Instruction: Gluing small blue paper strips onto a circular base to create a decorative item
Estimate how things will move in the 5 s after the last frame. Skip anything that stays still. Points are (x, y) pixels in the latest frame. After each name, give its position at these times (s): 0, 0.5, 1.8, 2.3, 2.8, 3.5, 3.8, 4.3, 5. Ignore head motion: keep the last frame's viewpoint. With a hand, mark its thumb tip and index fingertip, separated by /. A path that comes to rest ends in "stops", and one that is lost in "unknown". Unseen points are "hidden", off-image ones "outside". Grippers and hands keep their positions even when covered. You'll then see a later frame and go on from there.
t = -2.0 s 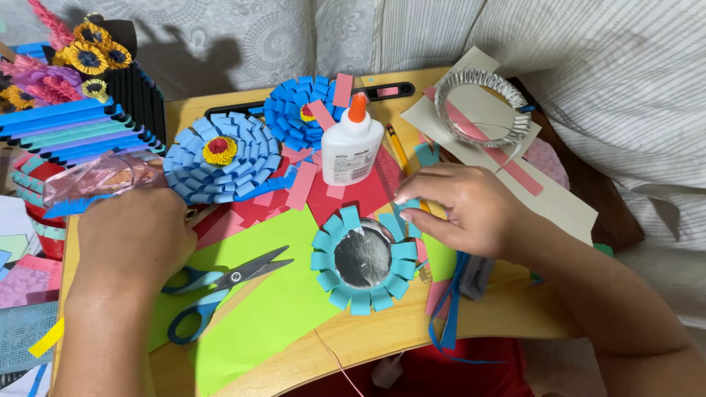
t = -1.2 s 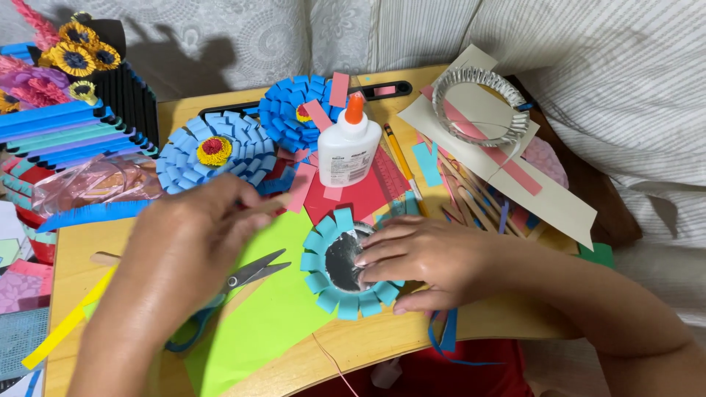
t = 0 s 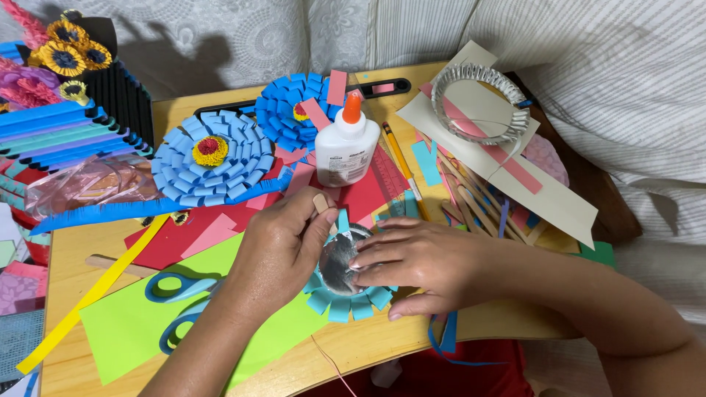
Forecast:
wooden popsicle stick: (325, 213) (325, 214) (317, 211) (329, 213) (332, 213) (307, 210) (308, 210) (308, 226) (313, 228)
left hand: (333, 211)/(326, 226) (332, 214)/(325, 227) (325, 218)/(312, 232) (336, 213)/(336, 220) (339, 214)/(337, 217) (314, 213)/(306, 223) (315, 215)/(309, 223) (319, 218)/(291, 245) (324, 222)/(307, 247)
right hand: (392, 317)/(356, 283) (392, 316)/(358, 283) (391, 327)/(356, 283) (391, 326)/(357, 284) (392, 330)/(354, 285) (390, 343)/(348, 282) (390, 344)/(350, 284) (382, 329)/(359, 279) (381, 325)/(358, 277)

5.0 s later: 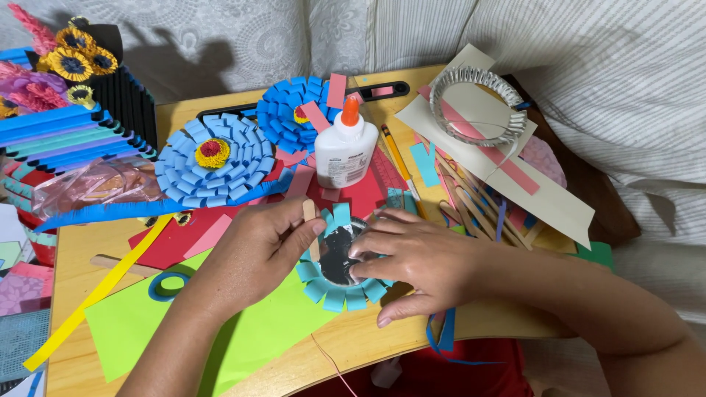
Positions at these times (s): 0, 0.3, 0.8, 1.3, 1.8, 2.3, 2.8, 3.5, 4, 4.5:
foil disc with teal paper loops: (344, 256) (345, 255) (345, 255) (346, 255) (347, 256) (349, 244) (350, 243) (364, 255) (364, 255) (368, 263)
wooden popsicle stick: (312, 229) (304, 232) (313, 244) (331, 257) (347, 263) (274, 198) hidden hidden hidden hidden
left hand: (323, 223)/(306, 248) (313, 232)/(298, 249) (324, 246)/(309, 262) (343, 258)/(329, 277) (361, 263)/(345, 281) (289, 202)/(279, 220) (300, 207)/(289, 209) (315, 200)/(296, 199) (330, 211)/(310, 227) (335, 262)/(326, 205)
right hand: (379, 325)/(357, 277) (379, 325)/(357, 277) (380, 323)/(356, 276) (385, 326)/(359, 278) (389, 327)/(369, 282) (397, 289)/(368, 255) (400, 286)/(373, 241) (427, 180)/(404, 171) (431, 168)/(415, 165) (420, 208)/(394, 210)

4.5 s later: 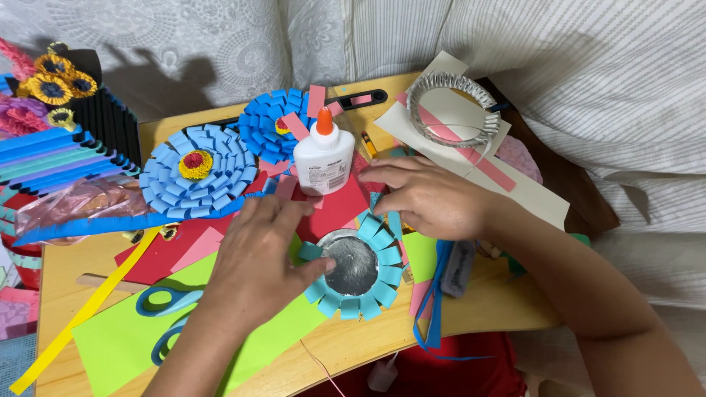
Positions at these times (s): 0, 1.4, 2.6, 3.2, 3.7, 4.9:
foil disc with teal paper loops: (352, 266) (342, 286) (343, 277) (351, 280) (353, 279) (338, 273)
left hand: (321, 267)/(311, 212) (352, 301)/(335, 240) (335, 277)/(334, 267) (344, 269)/(341, 273) (345, 266)/(342, 275) (331, 261)/(320, 272)
right hand: (402, 210)/(378, 213) (369, 262)/(339, 217) (384, 280)/(356, 254) (383, 290)/(357, 265) (376, 289)/(359, 267) (365, 236)/(353, 236)

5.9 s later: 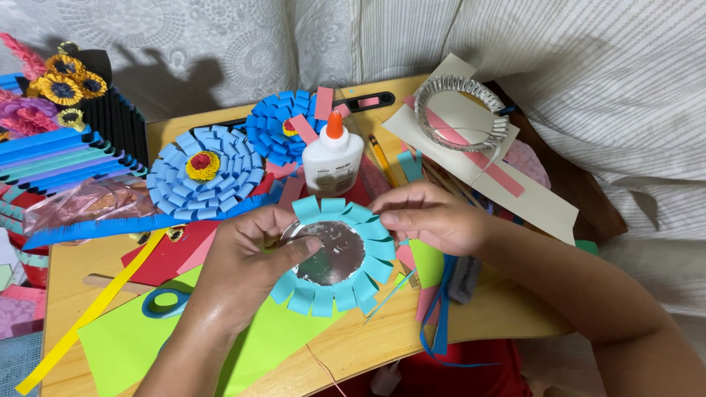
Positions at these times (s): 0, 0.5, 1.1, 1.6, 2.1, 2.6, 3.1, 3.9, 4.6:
foil disc with teal paper loops: (329, 254) (331, 252) (328, 246) (324, 237) (317, 228) (317, 228) (314, 219) stops
left hand: (320, 241)/(316, 234) (322, 241)/(312, 233) (329, 235)/(321, 227) (311, 227)/(302, 219) (303, 216)/(294, 209) (310, 213)/(301, 207) (305, 207)/(289, 204) (316, 217)/(304, 184) (323, 223)/(307, 189)
right hand: (384, 222)/(369, 229) (375, 224)/(379, 235) (375, 212)/(362, 214) (382, 212)/(361, 208) (384, 216)/(363, 214) (376, 223)/(363, 223) (373, 238)/(358, 231) (372, 242)/(359, 233) (369, 228)/(356, 219)

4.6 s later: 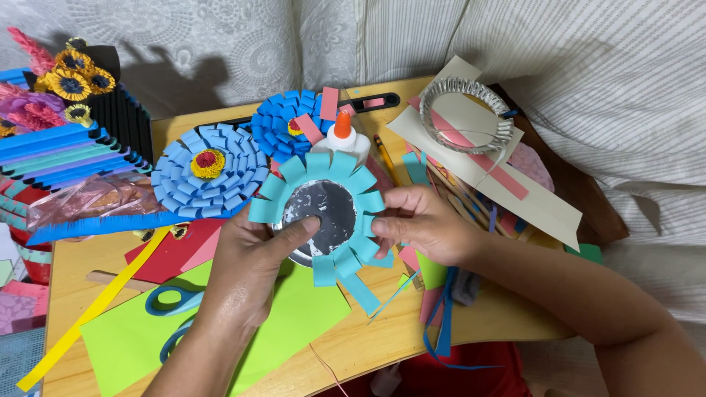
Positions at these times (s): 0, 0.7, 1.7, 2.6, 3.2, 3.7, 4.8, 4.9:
foil disc with teal paper loops: (318, 217) (316, 211) (316, 204) (317, 204) (329, 281) (337, 267) stops
white glue bottle with orange cap: (342, 140) (342, 140) (342, 140) (342, 140) (342, 140) (342, 140) (336, 153) (329, 143)
left hand: (328, 222)/(312, 188) (328, 215)/(303, 176) (331, 211)/(298, 178) (325, 203)/(295, 174) (324, 287)/(327, 215) (310, 252)/(306, 204) (343, 177)/(329, 146) (337, 167)/(321, 135)
right hand: (373, 228)/(359, 219) (372, 244)/(360, 235) (359, 278)/(351, 252) (368, 285)/(368, 261) (423, 178)/(408, 162) (419, 171)/(406, 151) (401, 179)/(399, 166) (403, 175)/(400, 164)

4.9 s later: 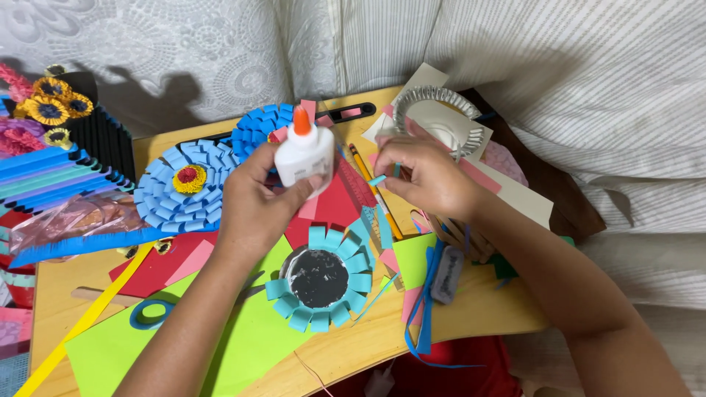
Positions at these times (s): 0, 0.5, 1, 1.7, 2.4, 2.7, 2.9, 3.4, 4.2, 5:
white glue bottle with orange cap: (304, 158) (263, 134) (117, 74) (135, 87) (176, 104) (202, 105) (217, 106) (228, 111) (231, 111) (233, 115)
small teal paper strip: (378, 180) (370, 174) (364, 177) (373, 213) (369, 215) (359, 200) (358, 197) (354, 205) stops
left hand: (317, 179)/(300, 150) (282, 169)/(264, 133) (151, 110)/(97, 65) (142, 110)/(108, 90) (163, 102)/(172, 86) (231, 130)/(210, 107) (253, 138)/(227, 112) (272, 145)/(248, 124) (276, 145)/(255, 126) (277, 146)/(259, 132)
right hand: (382, 184)/(379, 173) (373, 184)/(394, 183) (370, 189)/(365, 175) (394, 234)/(371, 233) (390, 221)/(396, 223) (378, 208)/(374, 213) (380, 200)/(377, 213) (374, 215)/(374, 220) stops

